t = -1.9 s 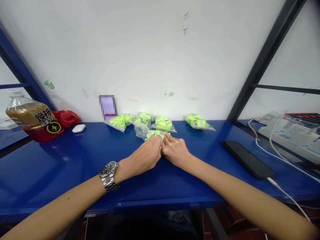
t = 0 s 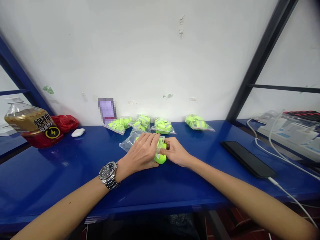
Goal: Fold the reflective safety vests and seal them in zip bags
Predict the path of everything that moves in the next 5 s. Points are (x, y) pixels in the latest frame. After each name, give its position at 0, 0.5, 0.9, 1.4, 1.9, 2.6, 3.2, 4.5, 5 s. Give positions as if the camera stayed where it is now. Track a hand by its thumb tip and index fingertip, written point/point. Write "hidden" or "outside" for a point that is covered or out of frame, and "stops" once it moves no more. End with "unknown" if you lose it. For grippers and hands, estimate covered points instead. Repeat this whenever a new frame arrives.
neon yellow reflective vest: (158, 149) (155, 148) (154, 148) (146, 144) (151, 149) (150, 147) (153, 149) (150, 140) (152, 141)
clear zip bag: (139, 141) (140, 142) (140, 142) (145, 144) (152, 149) (153, 147) (157, 150) (151, 138) (152, 139)
left hand: (156, 156)/(161, 137) (155, 155)/(162, 136) (154, 154)/(160, 136) (163, 156)/(167, 138) (160, 158)/(162, 141) (157, 154)/(157, 133) (161, 157)/(167, 141) (135, 122)/(133, 121) (136, 121)/(135, 114)
right hand: (154, 153)/(160, 151) (156, 149)/(158, 150) (154, 151)/(157, 153) (155, 148)/(159, 152) (155, 154)/(162, 158) (157, 145)/(161, 138) (158, 149)/(154, 134) (168, 121)/(168, 122) (171, 120)/(169, 120)

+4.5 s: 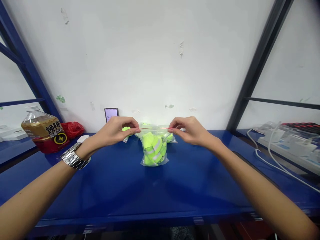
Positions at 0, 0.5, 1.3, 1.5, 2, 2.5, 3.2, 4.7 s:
left hand: (141, 131)/(139, 130) (141, 131)/(141, 124) (141, 132)/(142, 124) (140, 132)/(142, 123) (140, 132)/(145, 125) (145, 134)/(145, 135) (147, 135)/(147, 137) (148, 137)/(148, 139)

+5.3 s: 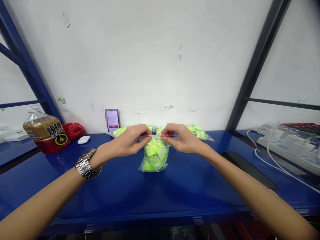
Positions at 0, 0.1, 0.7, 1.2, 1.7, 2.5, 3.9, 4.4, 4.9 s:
neon yellow reflective vest: (155, 155) (155, 155) (154, 157) (154, 157) (153, 158) (151, 157) (166, 161) (176, 133) (180, 132)
clear zip bag: (155, 153) (155, 153) (154, 156) (154, 155) (153, 156) (152, 156) (165, 160) (177, 134) (182, 134)
left hand: (149, 139)/(149, 140) (149, 139)/(149, 141) (152, 141)/(151, 142) (153, 142)/(151, 143) (150, 140)/(150, 144) (142, 137)/(140, 141) (149, 141)/(148, 142) (148, 154)/(145, 155) (148, 156)/(145, 157)
right hand: (164, 139)/(164, 140) (164, 139)/(163, 140) (161, 140)/(162, 142) (160, 141)/(162, 142) (161, 140)/(161, 144) (176, 139)/(169, 140) (167, 164)/(162, 153) (181, 143)/(177, 129) (197, 140)/(191, 129)

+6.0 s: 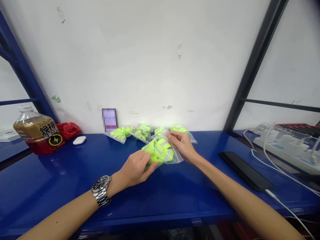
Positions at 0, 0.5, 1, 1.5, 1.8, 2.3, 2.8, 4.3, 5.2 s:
neon yellow reflective vest with black buckle: (159, 151) hidden (157, 152) (152, 144) (148, 145) (148, 145) (151, 151) (152, 154) (170, 154)
clear zip bag: (163, 151) (160, 144) (153, 152) (149, 146) (148, 148) (149, 147) (153, 156) (148, 152) (126, 134)
left hand: (155, 163)/(148, 167) (152, 156)/(155, 156) (141, 146)/(140, 150) (144, 147)/(144, 150) (151, 159)/(153, 165) (149, 157)/(146, 164) (148, 156)/(149, 159) (133, 140)/(134, 148) (108, 128)/(109, 133)
right hand: (168, 134)/(165, 137) (162, 144)/(163, 141) (154, 158)/(156, 160) (156, 154)/(155, 156) (152, 158)/(157, 164) (158, 157)/(163, 163) (160, 148)/(159, 146) (155, 156)/(157, 155) (172, 149)/(184, 146)

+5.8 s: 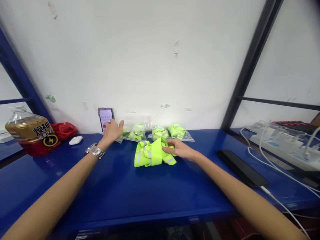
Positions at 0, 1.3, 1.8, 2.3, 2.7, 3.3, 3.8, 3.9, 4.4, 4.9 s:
neon yellow reflective vest with black buckle: (154, 153) (149, 139) (141, 145) (160, 164) (171, 158) (162, 162) (165, 158) (166, 148) (176, 80) (158, 136)
left hand: (124, 121)/(119, 122) (126, 100)/(120, 106) (107, 97)/(103, 102) (175, 133)/(178, 135) (153, 153)/(163, 135) (157, 128)/(156, 118) (160, 130)/(149, 105) (162, 133)/(149, 108) (180, 123)/(178, 121) unknown
right hand: (162, 150)/(171, 151) (161, 149)/(174, 150) (175, 133)/(171, 131) (154, 147)/(154, 142) (179, 117)/(172, 132) (196, 124)/(191, 116) (167, 111)/(167, 109) (167, 90)/(170, 90) (176, 21)/(182, 26) (165, 160)/(161, 151)

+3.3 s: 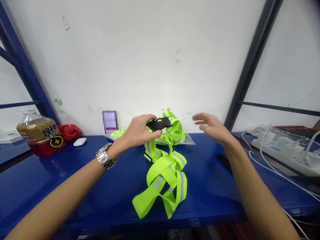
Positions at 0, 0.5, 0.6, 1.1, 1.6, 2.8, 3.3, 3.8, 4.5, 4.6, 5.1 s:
neon yellow reflective vest with black buckle: (164, 163) (166, 160) (168, 150) (178, 87) (161, 139) (153, 143) stops
left hand: (160, 131)/(158, 121) (163, 133)/(152, 109) (165, 136)/(152, 112) (181, 126)/(179, 124) unknown
right hand: (197, 128)/(192, 120) (169, 115)/(169, 113) (170, 96)/(172, 95) (178, 37)/(184, 41) (167, 162)/(163, 153) (158, 166)/(156, 158) (155, 167)/(156, 161) (158, 166)/(158, 163) (162, 163)/(158, 145) (162, 162)/(159, 145) (166, 158)/(165, 141)

